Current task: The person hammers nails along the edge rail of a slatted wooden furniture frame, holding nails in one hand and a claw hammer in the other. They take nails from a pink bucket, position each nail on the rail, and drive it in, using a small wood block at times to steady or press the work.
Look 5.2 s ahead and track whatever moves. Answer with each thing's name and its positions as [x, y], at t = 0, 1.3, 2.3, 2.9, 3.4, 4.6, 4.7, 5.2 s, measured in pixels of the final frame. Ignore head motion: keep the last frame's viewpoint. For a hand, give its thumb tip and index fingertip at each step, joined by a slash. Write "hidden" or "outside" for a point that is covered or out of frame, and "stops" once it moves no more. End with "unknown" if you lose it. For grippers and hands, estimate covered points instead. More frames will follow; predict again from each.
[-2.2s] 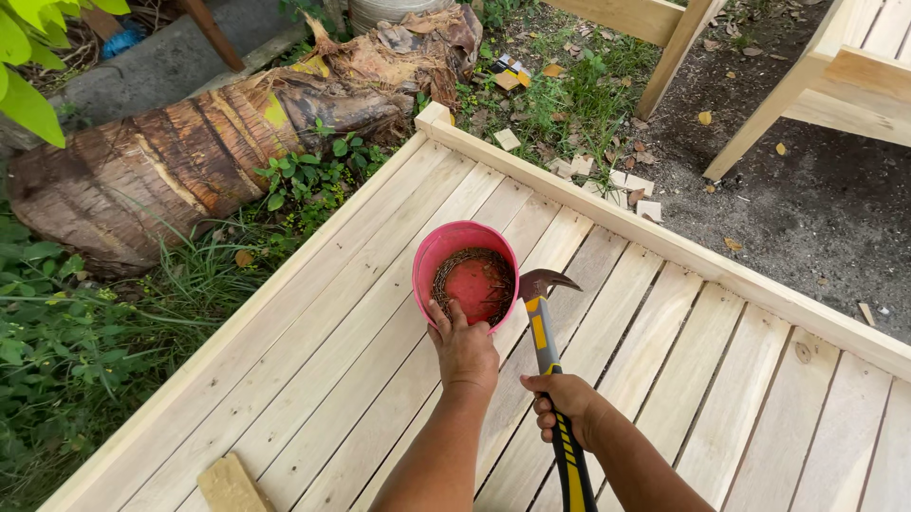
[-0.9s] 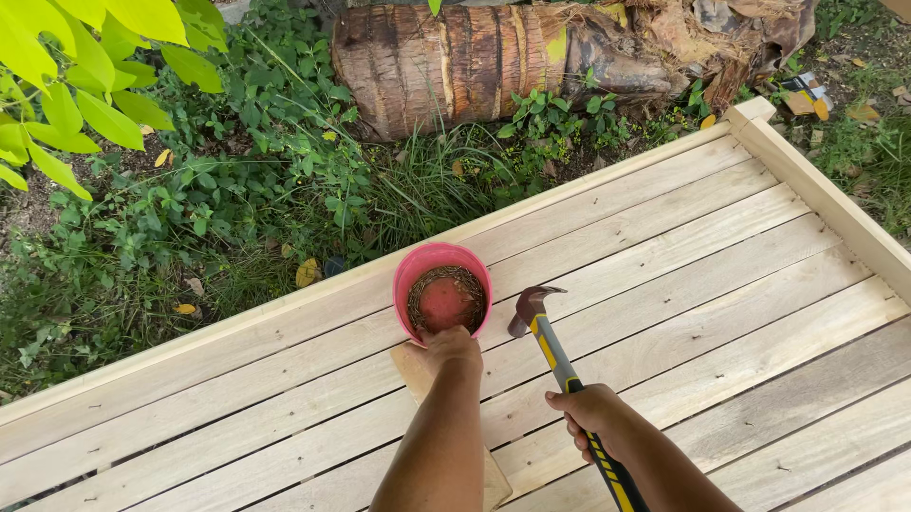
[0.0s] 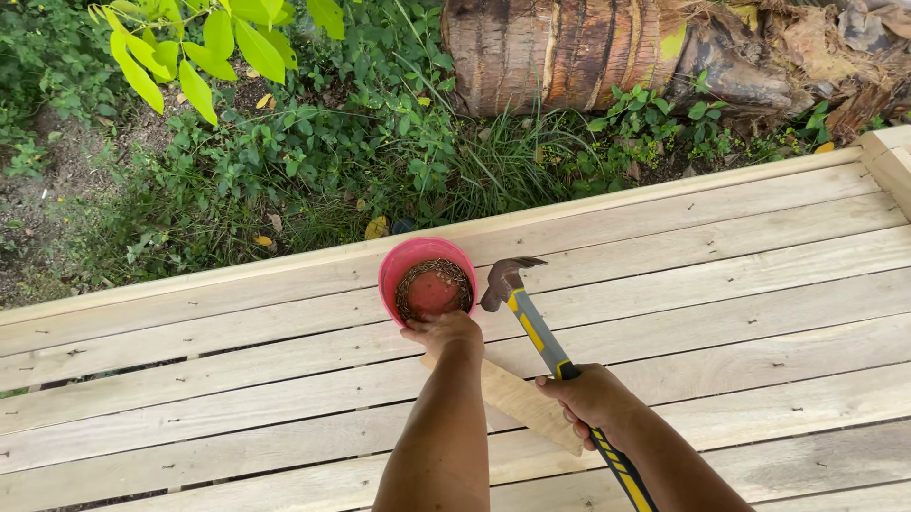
yellow and black claw hammer: [561, 366] [634, 381] outside outside outside outside outside outside
small wood block: [515, 398] [496, 395] outside outside outside outside outside outside
left hand: [454, 322]/[436, 313] [536, 426]/[559, 391] outside outside outside outside outside outside
right hand: [536, 380]/[566, 402] [603, 395]/[629, 420] outside outside outside outside outside outside

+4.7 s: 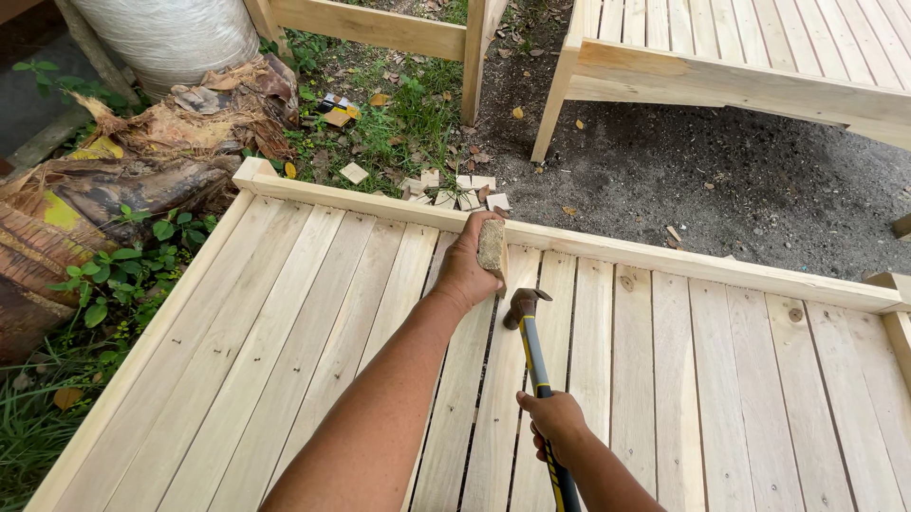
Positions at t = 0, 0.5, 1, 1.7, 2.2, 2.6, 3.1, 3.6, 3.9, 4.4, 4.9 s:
yellow and black claw hammer: [541, 383] [545, 376] [550, 378] [564, 317] [552, 334] [556, 341] [559, 351] [567, 348] [545, 367] [565, 375] [571, 346]
small wood block: [492, 250] [519, 269] [511, 269] [498, 258] [494, 271] [498, 269] [500, 269] [506, 255] [507, 245] [507, 249] [501, 252]
left hand: [506, 276]/[499, 220] [526, 301]/[519, 246] [529, 302]/[519, 243] [519, 279]/[496, 225] [517, 277]/[491, 235] [522, 278]/[498, 240] [520, 281]/[501, 245] [520, 269]/[501, 236] [520, 258]/[500, 252] [513, 265]/[504, 255] [508, 267]/[491, 250]
right hand: [518, 395]/[533, 412] [523, 390]/[538, 409] [529, 393]/[544, 411] [534, 332]/[549, 353] [530, 354]/[544, 361] [533, 353]/[546, 356] [534, 367]/[547, 375] [543, 362]/[556, 382] [525, 391]/[538, 396] [541, 400]/[555, 408] [549, 378]/[564, 386]

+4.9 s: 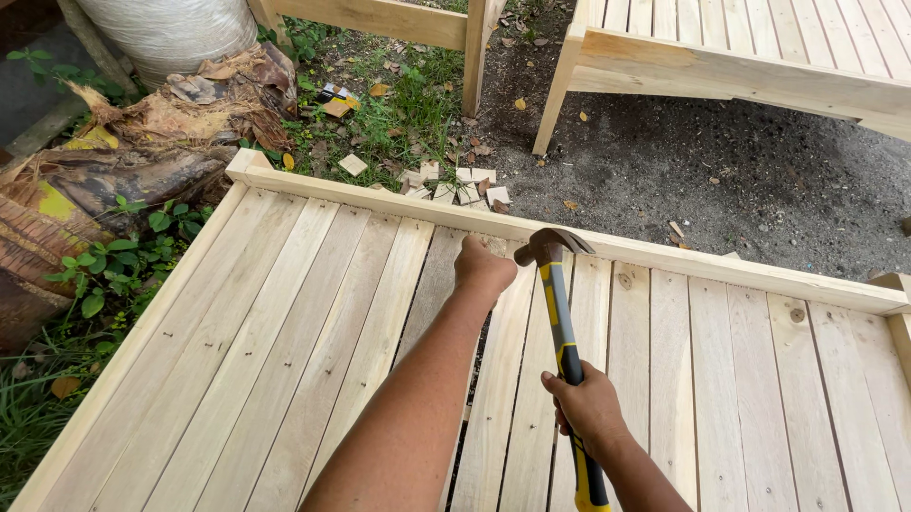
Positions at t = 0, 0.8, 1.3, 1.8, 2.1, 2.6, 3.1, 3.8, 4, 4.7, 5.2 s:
yellow and black claw hammer: [565, 346] [559, 341] [566, 372] [569, 306] [573, 306] [566, 317] [568, 319] [561, 304] [578, 302] [559, 315] [561, 312]
small wood block: [497, 249] [493, 253] [504, 246] [507, 242] [510, 240] [517, 246] [508, 243] stops
left hand: [503, 265]/[486, 247] [503, 271]/[493, 261] [508, 272]/[500, 261] [509, 268]/[500, 258] [512, 265]/[504, 257] [523, 270]/[508, 261] [515, 269]/[504, 261] stops
right hand: [542, 377]/[557, 386] [537, 369]/[552, 373] [551, 399]/[563, 400] [555, 327]/[570, 325] [554, 333]/[570, 337] [544, 345]/[561, 349] [546, 365]/[564, 371] [546, 347]/[563, 358] [554, 340]/[570, 353] [544, 353]/[560, 363] [543, 351]/[558, 362]

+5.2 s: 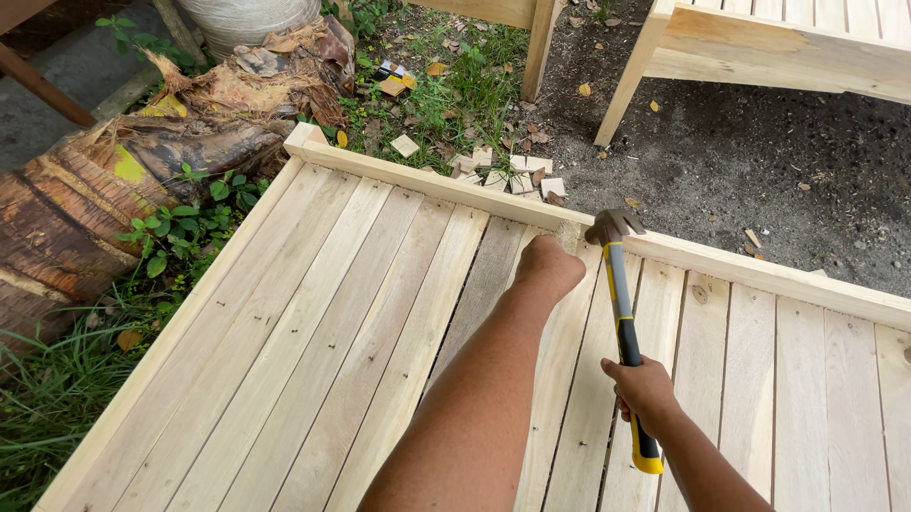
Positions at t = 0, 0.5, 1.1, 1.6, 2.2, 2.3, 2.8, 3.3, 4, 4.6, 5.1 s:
yellow and black claw hammer: [625, 321] [632, 315] [621, 324] [617, 332] [600, 340] [598, 339] [600, 338] [592, 345] [592, 344] [591, 340] [591, 292]
small wood block: [568, 239] [566, 238] [566, 238] [566, 241] [556, 264] [581, 277] [584, 275] [537, 283] [536, 225] [507, 221] [499, 202]
left hand: [575, 265]/[558, 258] [570, 266]/[559, 257] [573, 265]/[560, 258] [573, 268]/[557, 257] [565, 303]/[561, 256] [584, 309]/[583, 262] [606, 284]/[580, 254] [542, 301]/[522, 242] [541, 247]/[532, 225] [513, 252]/[493, 221] [507, 217]/[497, 203]
right hand: [600, 363]/[617, 376] [603, 355]/[618, 369] [598, 365]/[615, 379] [595, 372]/[611, 385] [577, 382]/[593, 395] [574, 383]/[588, 395] [575, 381]/[590, 396] [569, 392]/[583, 401] [570, 391]/[583, 402] [565, 386]/[582, 395] [561, 345]/[586, 366]

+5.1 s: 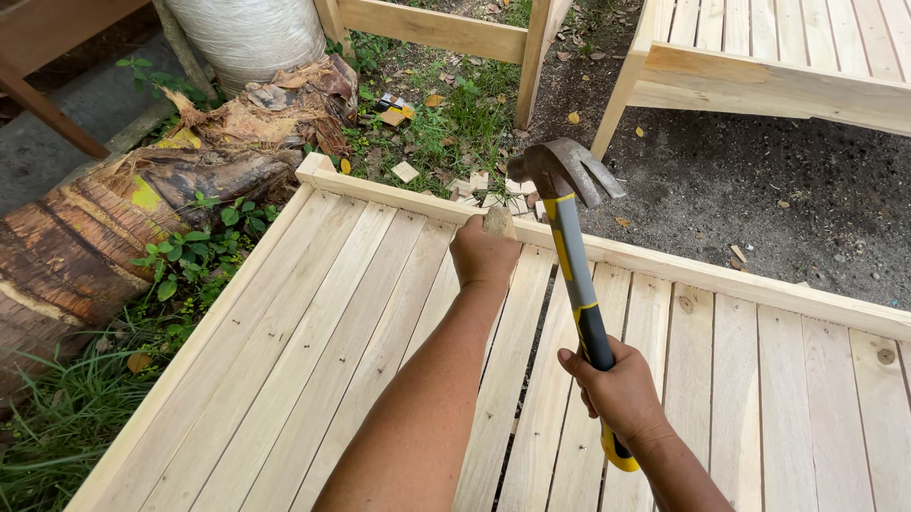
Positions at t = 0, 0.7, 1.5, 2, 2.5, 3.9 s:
yellow and black claw hammer: [585, 304] [577, 334] [584, 342] [574, 350] [584, 361] [581, 360]
small wood block: [498, 225] [499, 234] [501, 248] [502, 257] [507, 263] [507, 262]
left hand: [506, 238]/[496, 225] [513, 251]/[506, 234] [510, 266]/[491, 249] [522, 277]/[493, 257] [524, 282]/[494, 261] [523, 289]/[495, 268]
right hand: [559, 354]/[582, 373] [559, 388]/[582, 401] [569, 395]/[592, 409] [560, 397]/[581, 416] [569, 409]/[594, 424] [563, 403]/[579, 422]

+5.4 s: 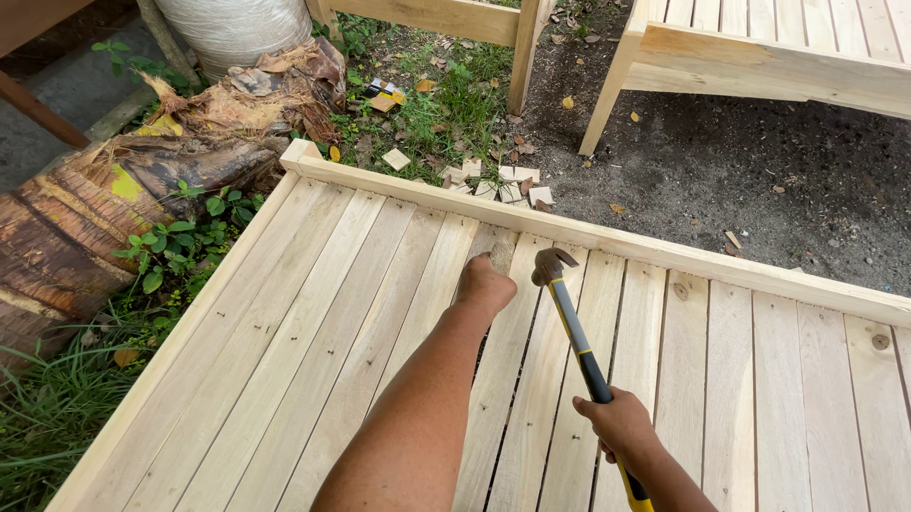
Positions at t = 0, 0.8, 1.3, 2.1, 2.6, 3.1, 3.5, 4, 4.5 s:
yellow and black claw hammer: [584, 354] [596, 286] [596, 279] [580, 315] [578, 305] [584, 298] [580, 295] [572, 315] [564, 322]
small wood block: [501, 260] [504, 256] [502, 256] [503, 258] [504, 258] [502, 258] [502, 259] [505, 256] [522, 264]
left hand: [501, 283]/[499, 267] [504, 281]/[500, 266] [503, 282]/[500, 268] [503, 284]/[497, 269] [504, 282]/[498, 267] [502, 283]/[498, 267] [503, 282]/[498, 268] [510, 281]/[498, 235] [532, 280]/[508, 236]
right hand: [573, 408]/[594, 418] [575, 323]/[593, 340] [577, 321]/[596, 338] [566, 359]/[585, 370] [564, 345]/[582, 358] [563, 334]/[580, 347] [562, 337]/[581, 351] [558, 362]/[574, 371] [548, 369]/[563, 380]

